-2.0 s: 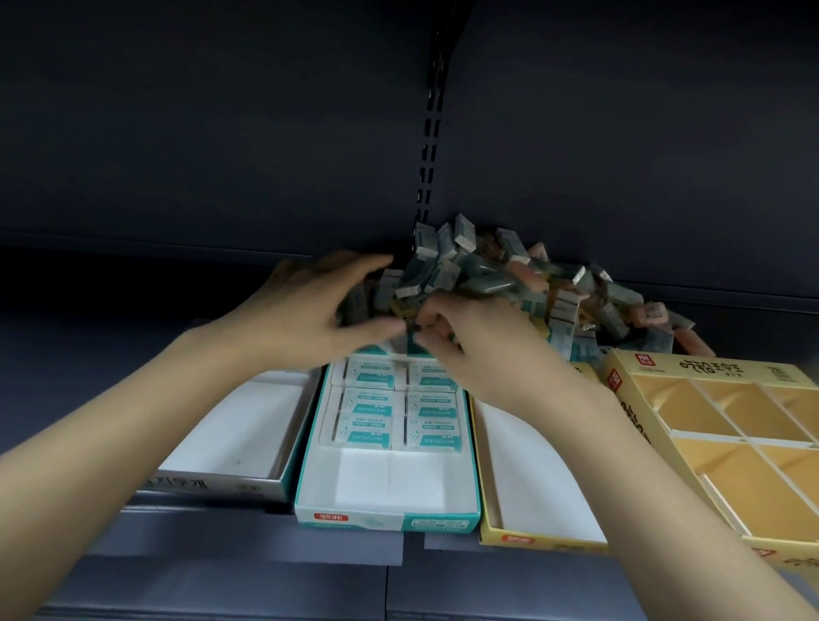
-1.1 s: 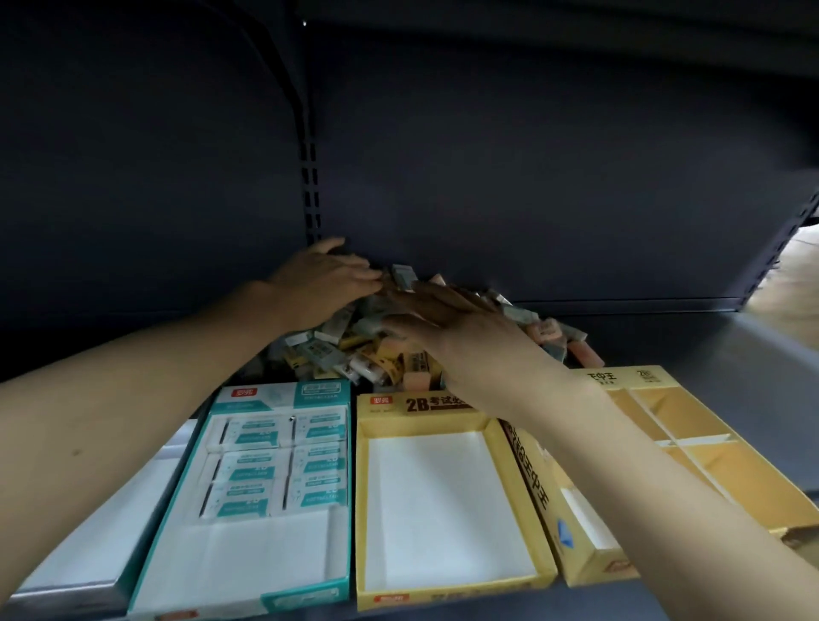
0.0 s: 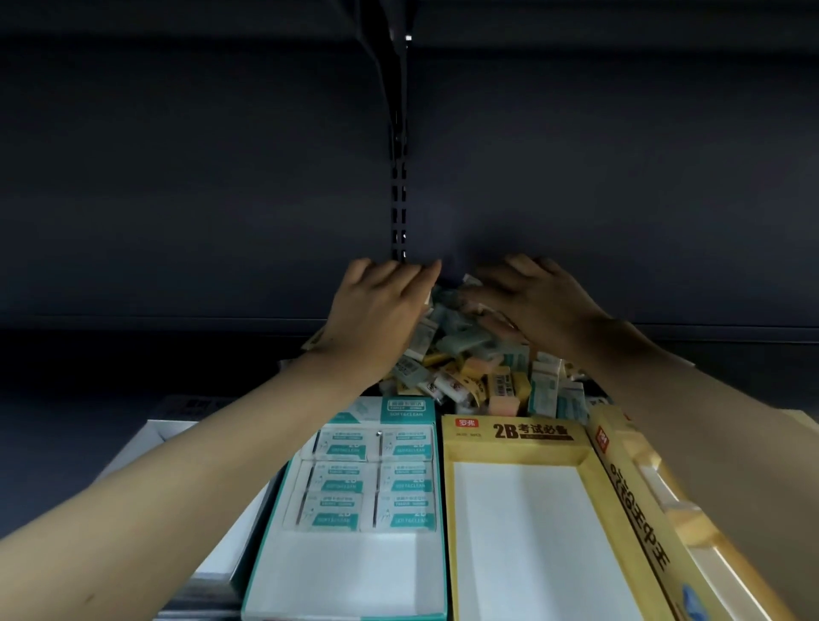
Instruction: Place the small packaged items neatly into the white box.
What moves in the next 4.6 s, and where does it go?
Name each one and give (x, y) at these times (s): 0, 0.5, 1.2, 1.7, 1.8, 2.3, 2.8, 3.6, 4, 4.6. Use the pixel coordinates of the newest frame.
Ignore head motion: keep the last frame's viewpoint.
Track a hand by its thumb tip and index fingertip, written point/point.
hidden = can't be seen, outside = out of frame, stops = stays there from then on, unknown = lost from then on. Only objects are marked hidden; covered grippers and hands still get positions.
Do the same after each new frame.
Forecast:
white and teal eraser: hidden (400, 302) (330, 364) (328, 378) (329, 380) (318, 432) (331, 462) (333, 478) stops
white and teal eraser: hidden (468, 287) (420, 348) (389, 467) (391, 475) (399, 474) stops
left hand: (411, 301)/(419, 266) (382, 303)/(404, 271) (332, 354)/(357, 332) (331, 366)/(357, 337) (331, 368)/(361, 317) (329, 407)/(321, 396) (344, 435)/(338, 423) (350, 482)/(355, 444) (355, 405)/(368, 387) (381, 310)/(425, 280)
right hand: (487, 320)/(484, 300) (458, 303)/(458, 290) (408, 346)/(405, 331) (383, 457)/(388, 452) (383, 463)/(386, 462) (376, 463)/(382, 457) (382, 492)/(382, 460) (386, 479)/(381, 440) (378, 433)/(383, 408) (458, 407)/(431, 393)

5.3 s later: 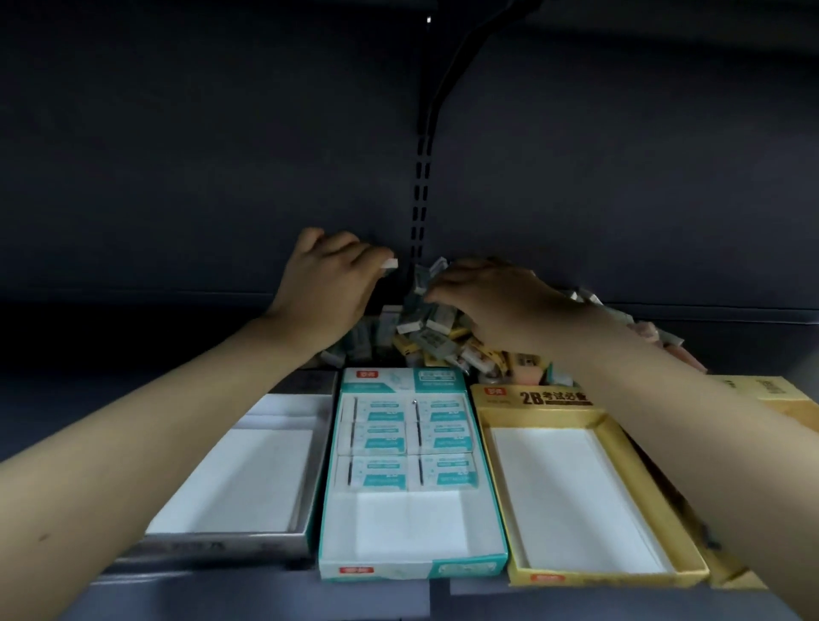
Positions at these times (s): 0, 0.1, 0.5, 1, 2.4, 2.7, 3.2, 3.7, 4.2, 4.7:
white and teal eraser: (388, 264) (369, 269) (346, 302) (374, 348) (363, 433) (358, 444) (385, 489) (367, 498) (379, 513) (380, 510)
white and teal eraser: hidden hidden (439, 316) (443, 343) (444, 502) (444, 502) (454, 503) (442, 504) (446, 509) (453, 509)
left hand: (369, 272)/(375, 262) (353, 276)/(358, 266) (340, 310)/(338, 304) (369, 336)/(379, 323) (366, 441)/(391, 380) (364, 431)/(366, 400) (390, 465)/(380, 459) (378, 453)/(361, 452) (402, 493)/(389, 442) (405, 493)/(411, 417)
right hand: (463, 303)/(412, 285) (454, 313)/(407, 297) (440, 323)/(410, 298) (447, 358)/(452, 348) (429, 493)/(417, 487) (426, 493)/(425, 491) (432, 500)/(414, 468) (438, 493)/(420, 477) (450, 497)/(433, 478) (437, 488)/(437, 468)

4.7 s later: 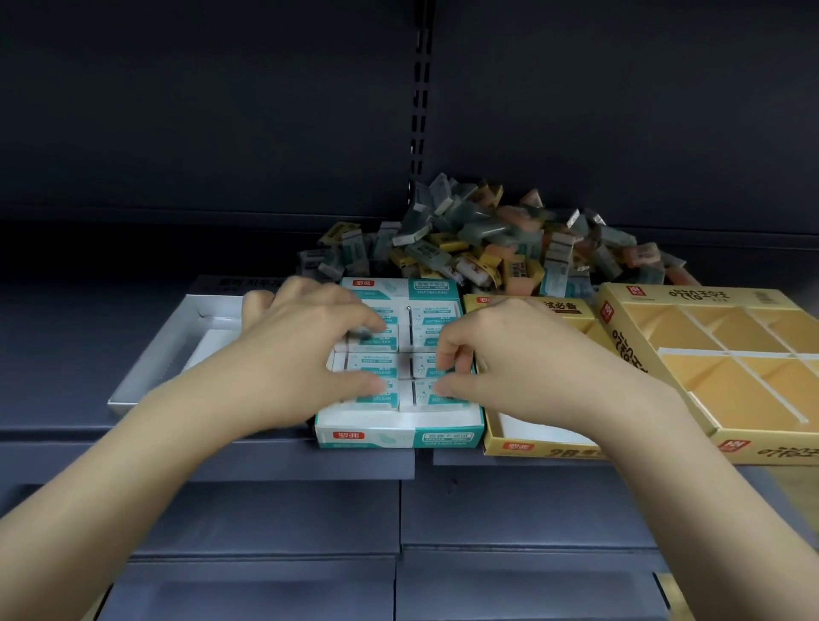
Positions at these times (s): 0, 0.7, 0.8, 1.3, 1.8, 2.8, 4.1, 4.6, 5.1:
white and teal eraser: hidden hidden hidden hidden (347, 207) (362, 281) (330, 301) (335, 304) (373, 355)
white and teal eraser: hidden hidden hidden hidden hidden (438, 266) (441, 414) stops
left hand: (395, 379)/(403, 316) (392, 246)/(436, 209) (396, 248)/(440, 215) (341, 248)/(380, 225) (303, 236)/(338, 206) (344, 288)/(362, 275) (336, 309)/(368, 275) (350, 315)/(383, 276) (377, 336)/(385, 331)
right hand: (424, 373)/(426, 359) (517, 322)/(463, 320) (519, 310)/(458, 300) (442, 229)/(397, 191) (434, 222)/(421, 176) (424, 275)/(426, 256) (414, 410)/(426, 407) (420, 363)/(436, 372) (416, 320)/(433, 335)

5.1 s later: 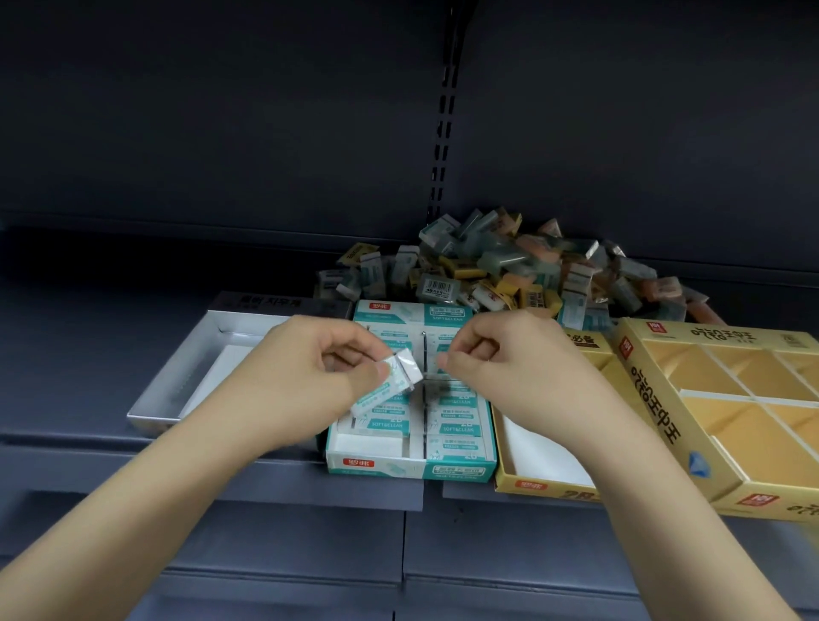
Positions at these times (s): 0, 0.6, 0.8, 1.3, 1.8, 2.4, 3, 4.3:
white and teal eraser: (386, 382) (380, 407) (371, 421) (381, 445) stops
left hand: (392, 363)/(400, 358) (380, 374)/(371, 370) (367, 382)/(363, 359) (378, 403)/(386, 415) (410, 373)/(394, 371) (417, 240)/(458, 190) (438, 243)/(460, 230) (319, 236)/(326, 232)
right hand: (431, 348)/(447, 364) (440, 355)/(433, 370) (440, 355)/(434, 372) (435, 354)/(432, 371) (444, 353)/(436, 365) (523, 362)/(491, 348) (533, 341)/(499, 304) (397, 256)/(380, 229)

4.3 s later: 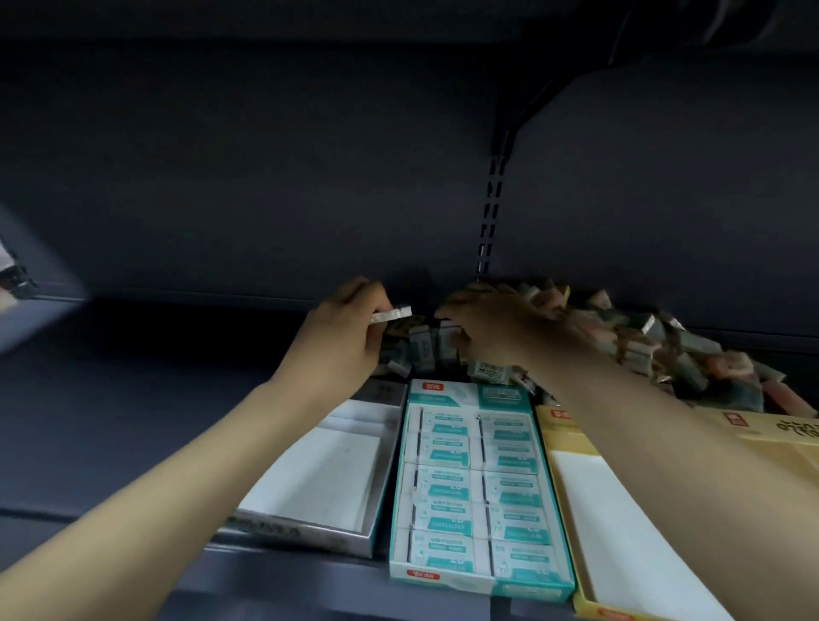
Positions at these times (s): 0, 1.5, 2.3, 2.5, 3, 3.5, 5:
white and teal eraser: (390, 315) (420, 377) (410, 390) (413, 410) (414, 433) (415, 451) (447, 484)
white and teal eraser: hidden (494, 372) (488, 413) (490, 468) (509, 482) stops
left hand: (376, 320)/(383, 316) (432, 389)/(441, 356) (418, 406)/(408, 348) (436, 419)/(427, 375) (417, 441)/(429, 395) (433, 465)/(438, 430) (443, 507)/(435, 479)
right hand: (446, 331)/(429, 303) (494, 371)/(490, 363) (483, 436)/(483, 401) (483, 470)/(468, 460) (506, 458)/(463, 462) (513, 461)/(482, 452) (499, 489)/(503, 468)

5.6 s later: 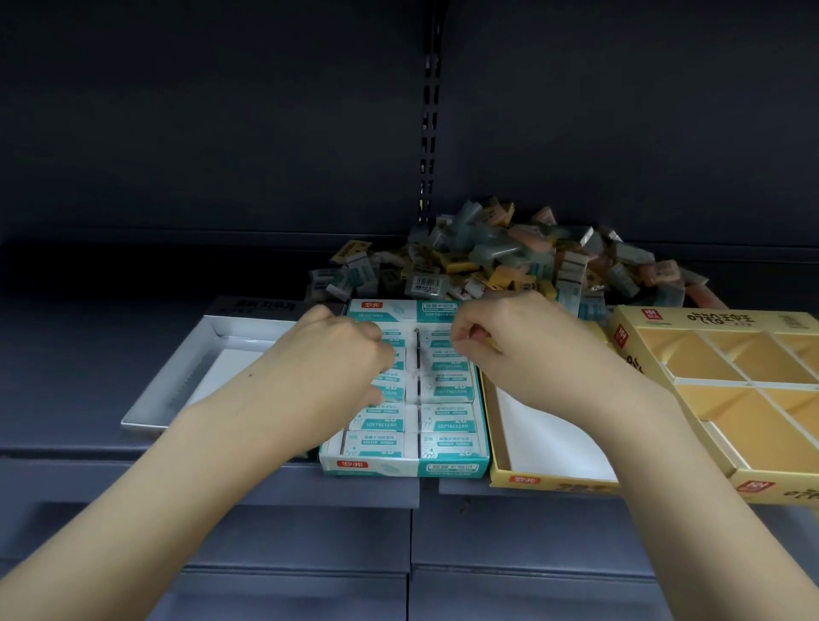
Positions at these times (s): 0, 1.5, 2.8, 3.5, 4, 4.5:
white and teal eraser: hidden (340, 241) (320, 260) (348, 313) (349, 337) (383, 411)
white and teal eraser: hidden hidden (416, 265) (465, 313) (436, 336) (450, 392)
left hand: (405, 372)/(407, 354) (289, 263)/(309, 232) (302, 269)/(309, 250) (344, 310)/(363, 286) (347, 329)/(353, 318) (389, 379)/(404, 379)
right hand: (456, 331)/(446, 339) (429, 266)/(409, 257) (400, 281)/(392, 258) (441, 311)/(445, 289) (440, 324)/(422, 309) (442, 375)/(427, 377)

